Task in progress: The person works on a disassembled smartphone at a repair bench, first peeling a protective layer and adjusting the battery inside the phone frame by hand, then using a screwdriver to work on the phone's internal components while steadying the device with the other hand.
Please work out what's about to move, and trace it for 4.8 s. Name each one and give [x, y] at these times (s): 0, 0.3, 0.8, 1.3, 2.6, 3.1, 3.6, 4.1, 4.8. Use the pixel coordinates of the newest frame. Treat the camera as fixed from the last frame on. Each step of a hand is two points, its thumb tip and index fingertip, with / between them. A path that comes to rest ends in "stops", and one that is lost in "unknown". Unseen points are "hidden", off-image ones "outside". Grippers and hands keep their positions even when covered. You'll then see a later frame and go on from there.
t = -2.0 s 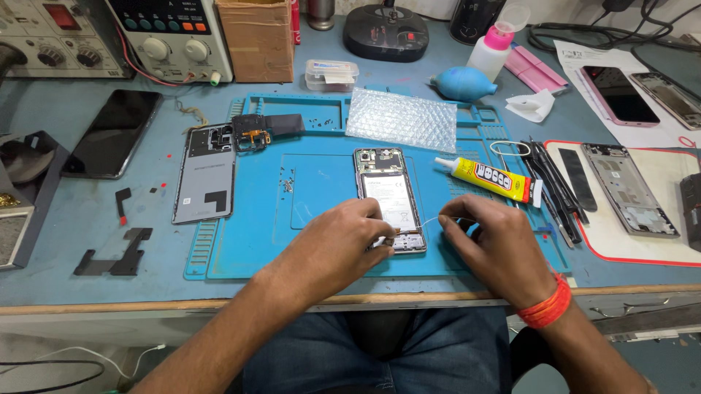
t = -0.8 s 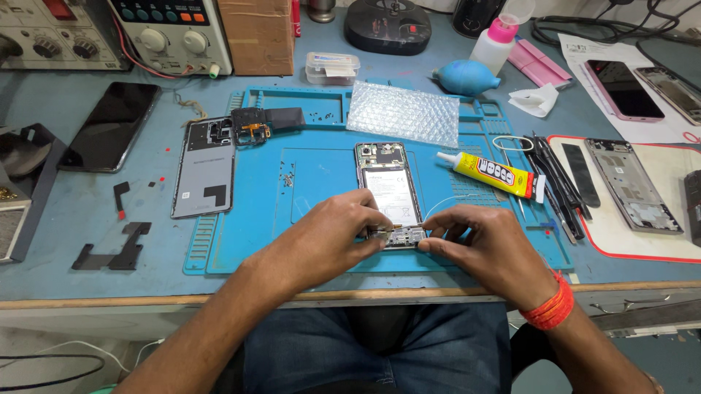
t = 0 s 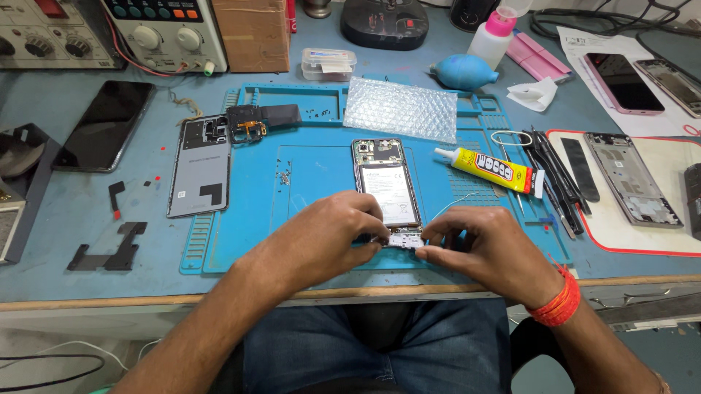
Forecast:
small silver and black speaker cover plate: [402, 240] [403, 240] [399, 257] [392, 257] [395, 250] [389, 249] [356, 258] [350, 260] [341, 265]
thin white antenna cable: [449, 206] [449, 206] [424, 250] [419, 232] [416, 234] [408, 234] [365, 246] [354, 244] hidden
left hand: [377, 250]/[386, 242] [379, 249]/[388, 242] [375, 258]/[391, 248] [371, 258]/[392, 224] [378, 252]/[391, 227] [372, 253]/[386, 232] [346, 262]/[352, 248] [339, 254]/[345, 243] [335, 253]/[342, 248]
right hand: [422, 255]/[427, 238] [422, 257]/[426, 239] [435, 253]/[432, 240] [433, 236]/[433, 231] [431, 241]/[431, 233] [426, 240]/[422, 230] [380, 251]/[381, 240] [368, 247]/[370, 240] [354, 249]/[357, 244]

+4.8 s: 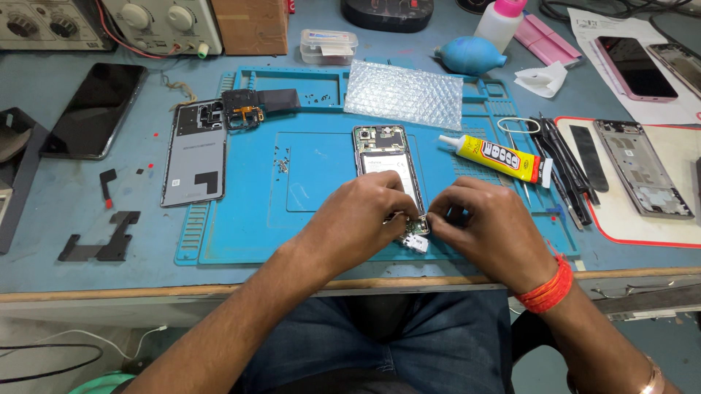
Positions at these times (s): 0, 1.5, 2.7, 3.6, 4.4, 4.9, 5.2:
small silver and black speaker cover plate: [413, 241] [425, 237] [419, 229] [427, 230] [416, 224] [423, 229] [421, 227]
left hand: [405, 224]/[413, 218] [410, 220]/[416, 215] [402, 226]/[407, 214] [404, 235]/[411, 224] [399, 235]/[406, 224] [398, 235]/[405, 226] [394, 232]/[401, 223]
right hand: [430, 220]/[432, 213] [464, 236]/[437, 217] [448, 222]/[430, 216] [457, 232]/[418, 216] [433, 227]/[422, 219] [448, 228]/[415, 222] [458, 222]/[416, 215]

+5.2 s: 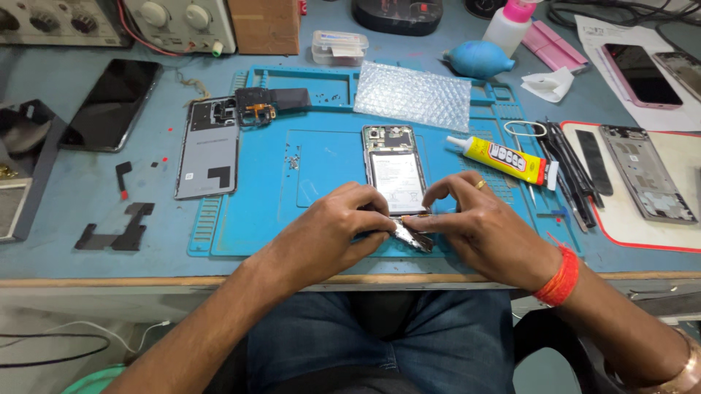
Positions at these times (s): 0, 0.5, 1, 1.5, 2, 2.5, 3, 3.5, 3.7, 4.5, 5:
small silver and black speaker cover plate: [410, 235] [409, 236] [406, 228] [403, 223] [404, 209] [395, 216] [381, 235] [374, 230] [369, 229] [364, 233] [368, 235]
left hand: [384, 238]/[391, 230] [383, 241]/[391, 232] [389, 242]/[389, 227] [388, 227]/[389, 214] [385, 214]/[400, 183] [376, 217]/[389, 189] [368, 234]/[377, 211] [362, 222]/[374, 187] [360, 220]/[377, 178] [349, 213]/[363, 186] [360, 215]/[362, 196]
right hand: [448, 232]/[407, 223] [453, 244]/[419, 226] [432, 245]/[427, 229] [429, 231]/[425, 219] [433, 214]/[426, 206] [417, 231]/[411, 217] [399, 257]/[400, 246] [385, 236]/[376, 214] [378, 232]/[368, 224] [360, 243]/[365, 227] [365, 241]/[371, 226]

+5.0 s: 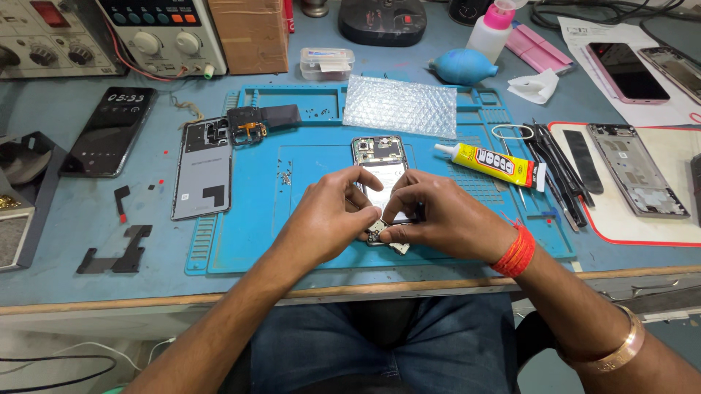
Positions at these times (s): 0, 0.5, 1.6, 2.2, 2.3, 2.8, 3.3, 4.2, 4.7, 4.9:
small silver and black speaker cover plate: [387, 235] [389, 239] [395, 231] [402, 232] [403, 230] [404, 232] [401, 234] [403, 228] stops
left hand: [376, 212]/[377, 191] [381, 217]/[380, 198] [379, 215]/[377, 198] [377, 221]/[381, 208] [378, 221]/[382, 209] [377, 221]/[381, 210] [387, 255]/[388, 226] [381, 242]/[391, 227] [381, 240]/[389, 230] [378, 237]/[386, 228]
right hand: [384, 242]/[390, 225] [385, 242]/[389, 226] [412, 249]/[412, 233] [426, 245]/[420, 211] [438, 234]/[429, 206] [450, 226]/[455, 221] stops

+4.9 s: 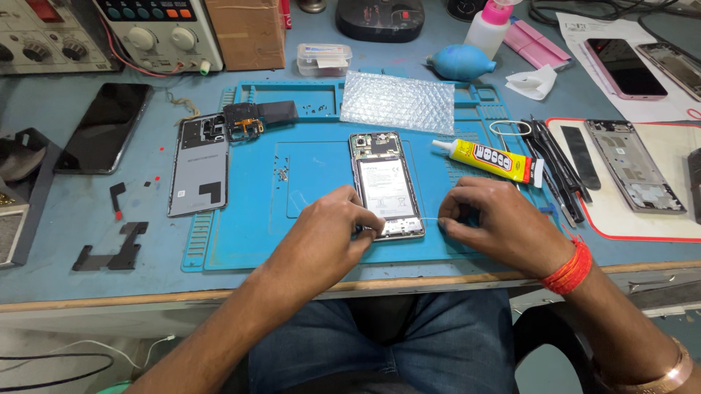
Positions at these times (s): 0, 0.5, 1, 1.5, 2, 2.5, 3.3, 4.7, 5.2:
opened smartphone with exposed battery: [386, 186] [386, 186] [386, 186] [386, 186] [395, 175] [391, 172] [398, 128] [394, 146] [389, 150]
small silver and black speaker cover plate: [398, 228] [398, 226] [401, 223] [403, 221] [406, 218] [405, 215] [406, 201] [399, 212] [393, 214]
thin white antenna cable: [432, 219] [444, 210] [459, 199] [459, 199] [450, 176] [444, 169] [457, 160] [448, 173] [444, 179]
left hand: [373, 237]/[381, 229] [373, 234]/[380, 228] [374, 247]/[386, 215] [374, 249]/[390, 216] [376, 249]/[393, 216] [373, 252]/[389, 217] [396, 201]/[384, 158] [389, 209]/[386, 184] [382, 212]/[380, 186]
right hand: [445, 227]/[450, 220] [430, 248]/[415, 219] [420, 255]/[414, 223] [435, 247]/[433, 224] [424, 226]/[435, 205] [431, 206]/[430, 196] [437, 197]/[458, 181] [424, 205]/[408, 200] [416, 210]/[403, 207]

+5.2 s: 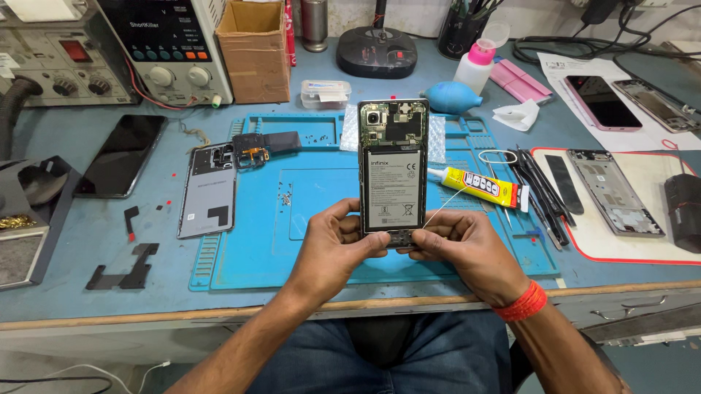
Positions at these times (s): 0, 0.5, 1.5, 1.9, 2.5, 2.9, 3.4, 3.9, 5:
opened smartphone with exposed battery: [393, 174] [388, 175] [383, 182] [379, 188] [384, 179] [386, 181] [386, 184] [390, 184] [412, 181]
small silver and black speaker cover plate: [396, 238] [394, 237] [389, 244] [385, 250] [397, 242] [391, 238] [391, 241] [393, 243] [426, 245]
thin white antenna cable: [447, 202] [443, 202] [436, 212] [428, 217] [439, 202] [434, 206] [435, 201] [442, 205] [477, 203]
left hand: [386, 235]/[382, 210] [381, 234]/[380, 210] [377, 240]/[375, 213] [376, 249]/[377, 224] [396, 235]/[395, 215] [378, 231]/[385, 215] [377, 239]/[381, 219] [374, 245]/[385, 216] [417, 244]/[409, 211]
right hand: [419, 234]/[406, 230] [421, 233]/[400, 223] [415, 242]/[399, 227] [408, 243]/[395, 235] [421, 236]/[405, 228] [415, 235]/[402, 229] [412, 239]/[400, 220] [417, 241]/[403, 220] [453, 244]/[427, 219]

